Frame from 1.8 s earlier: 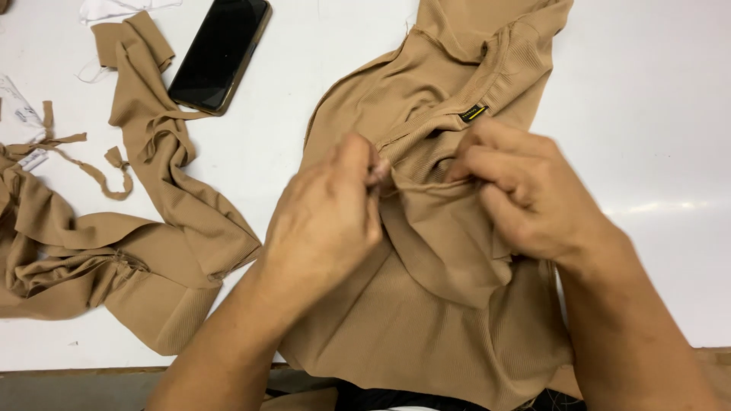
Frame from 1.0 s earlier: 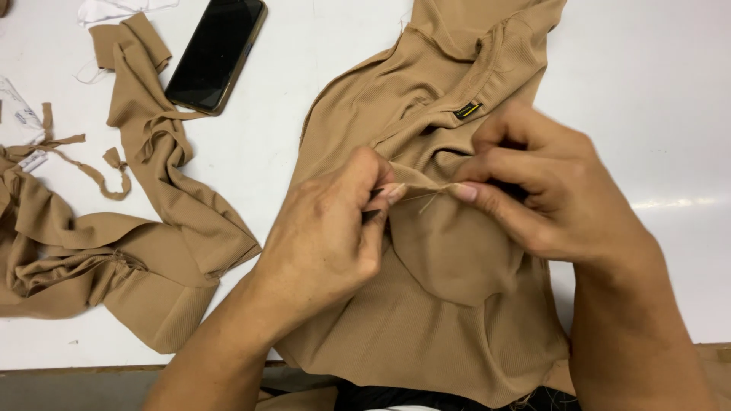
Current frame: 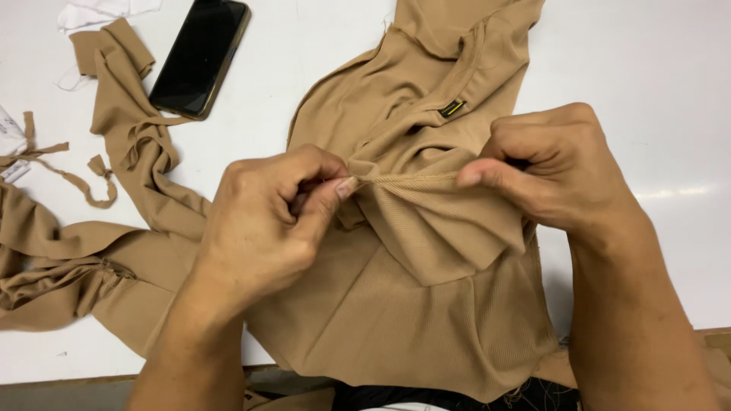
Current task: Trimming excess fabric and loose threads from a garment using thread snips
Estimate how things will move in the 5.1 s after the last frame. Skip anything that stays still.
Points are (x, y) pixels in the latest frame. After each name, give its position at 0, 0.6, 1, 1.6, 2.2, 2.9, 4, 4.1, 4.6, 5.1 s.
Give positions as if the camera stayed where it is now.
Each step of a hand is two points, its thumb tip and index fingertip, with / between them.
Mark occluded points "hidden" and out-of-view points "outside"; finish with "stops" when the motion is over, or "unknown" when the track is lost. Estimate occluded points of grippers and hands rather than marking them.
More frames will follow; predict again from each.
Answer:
tan ribbed garment with label: (417, 205) (426, 208) (431, 206) (425, 214) (456, 126) (448, 128) (455, 138) (455, 137) (456, 142) (468, 144)
left hand: (345, 184)/(350, 190) (412, 216)/(395, 186) (428, 152)/(422, 145) (375, 162)/(377, 167) (332, 131)/(335, 144) (377, 164)/(372, 187) (387, 187)/(386, 190) (385, 186)/(384, 192) (407, 192)/(402, 209) (403, 173)/(410, 196)
right hand: (456, 172)/(493, 183) (533, 107)/(535, 129) (522, 121)/(518, 131) unknown

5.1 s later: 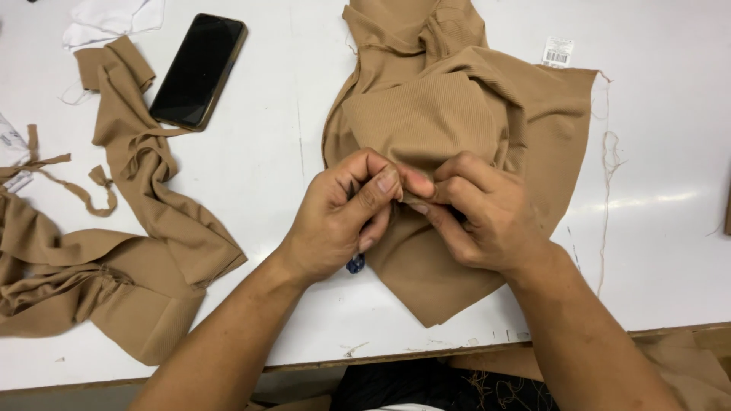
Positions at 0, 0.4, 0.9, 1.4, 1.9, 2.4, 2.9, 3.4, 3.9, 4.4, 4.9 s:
tan ribbed garment with label: (451, 146) (443, 145) (437, 146) (432, 154) (443, 137) (438, 142) (442, 141) (441, 142) (453, 142) stops
blue thread snips: (355, 261) (349, 245) (341, 225) (292, 172) hidden hidden hidden hidden (337, 253) (336, 247) hidden
left hand: (391, 173)/(399, 194) (355, 172)/(358, 194) (344, 149)/(351, 176) (329, 146)/(330, 171) (302, 145)/(310, 169) (365, 222)/(365, 218) (372, 210)/(357, 218) (358, 215)/(346, 224) (344, 164)/(355, 193) (338, 160)/(351, 190) (374, 184)/(369, 192)
right hand: (422, 195)/(433, 194) (446, 190)/(445, 187) (400, 206)/(409, 212) (416, 209)/(436, 211) (375, 202)/(385, 200) (383, 214)/(405, 208) (414, 207)/(390, 211) (431, 187)/(432, 187) (398, 197)/(389, 184) (390, 206)/(378, 190) (414, 197)/(421, 201)

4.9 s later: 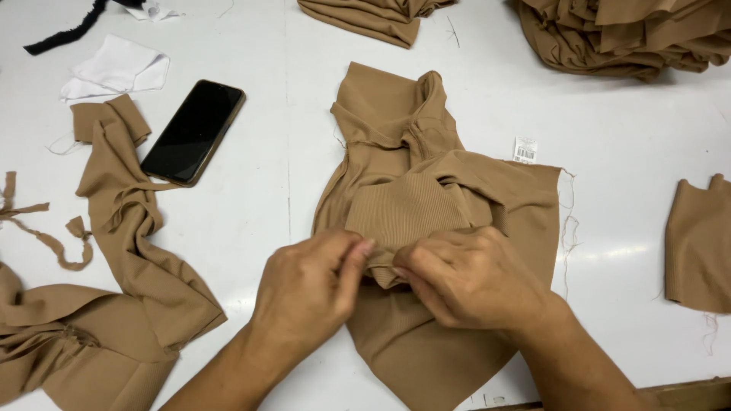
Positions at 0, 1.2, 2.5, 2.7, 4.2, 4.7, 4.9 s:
tan ribbed garment with label: (434, 217) (427, 219) (440, 210) (440, 209) (437, 227) (447, 235) (446, 231)
blue thread snips: hidden hidden hidden (328, 286) (322, 286) (285, 267) (287, 261)
left hand: (367, 250)/(361, 256) (373, 284)/(325, 293) (335, 198)/(348, 194) (319, 195)/(341, 209) (306, 184)/(324, 207) (245, 165)/(268, 188) (340, 272)/(359, 236)
right hand: (404, 264)/(410, 268) (406, 262)/(415, 254) (390, 246)/(397, 232) (375, 257)/(403, 245) (431, 247)/(437, 240) (481, 209)/(475, 199) (487, 213)/(472, 200)

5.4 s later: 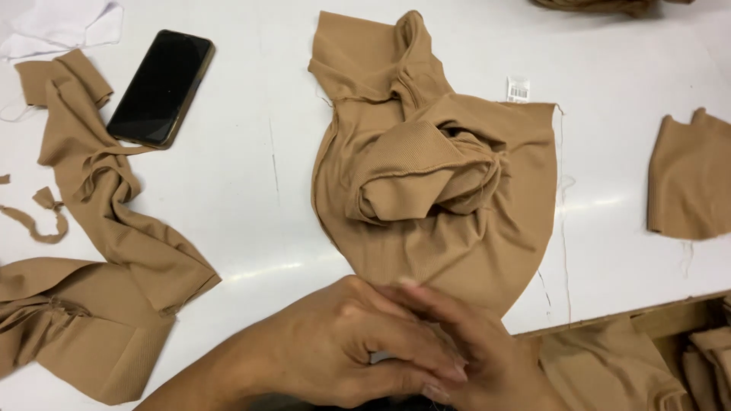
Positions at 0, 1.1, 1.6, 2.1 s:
tan ribbed garment with label: (432, 171) (432, 171) (431, 130) (407, 163)
left hand: (436, 377)/(459, 364) (283, 206)/(275, 192) (381, 145)/(374, 128) (416, 178)/(428, 140)
right hand: (417, 385)/(420, 288) (494, 374)/(492, 340) (502, 212)/(483, 193) (451, 251)/(461, 195)

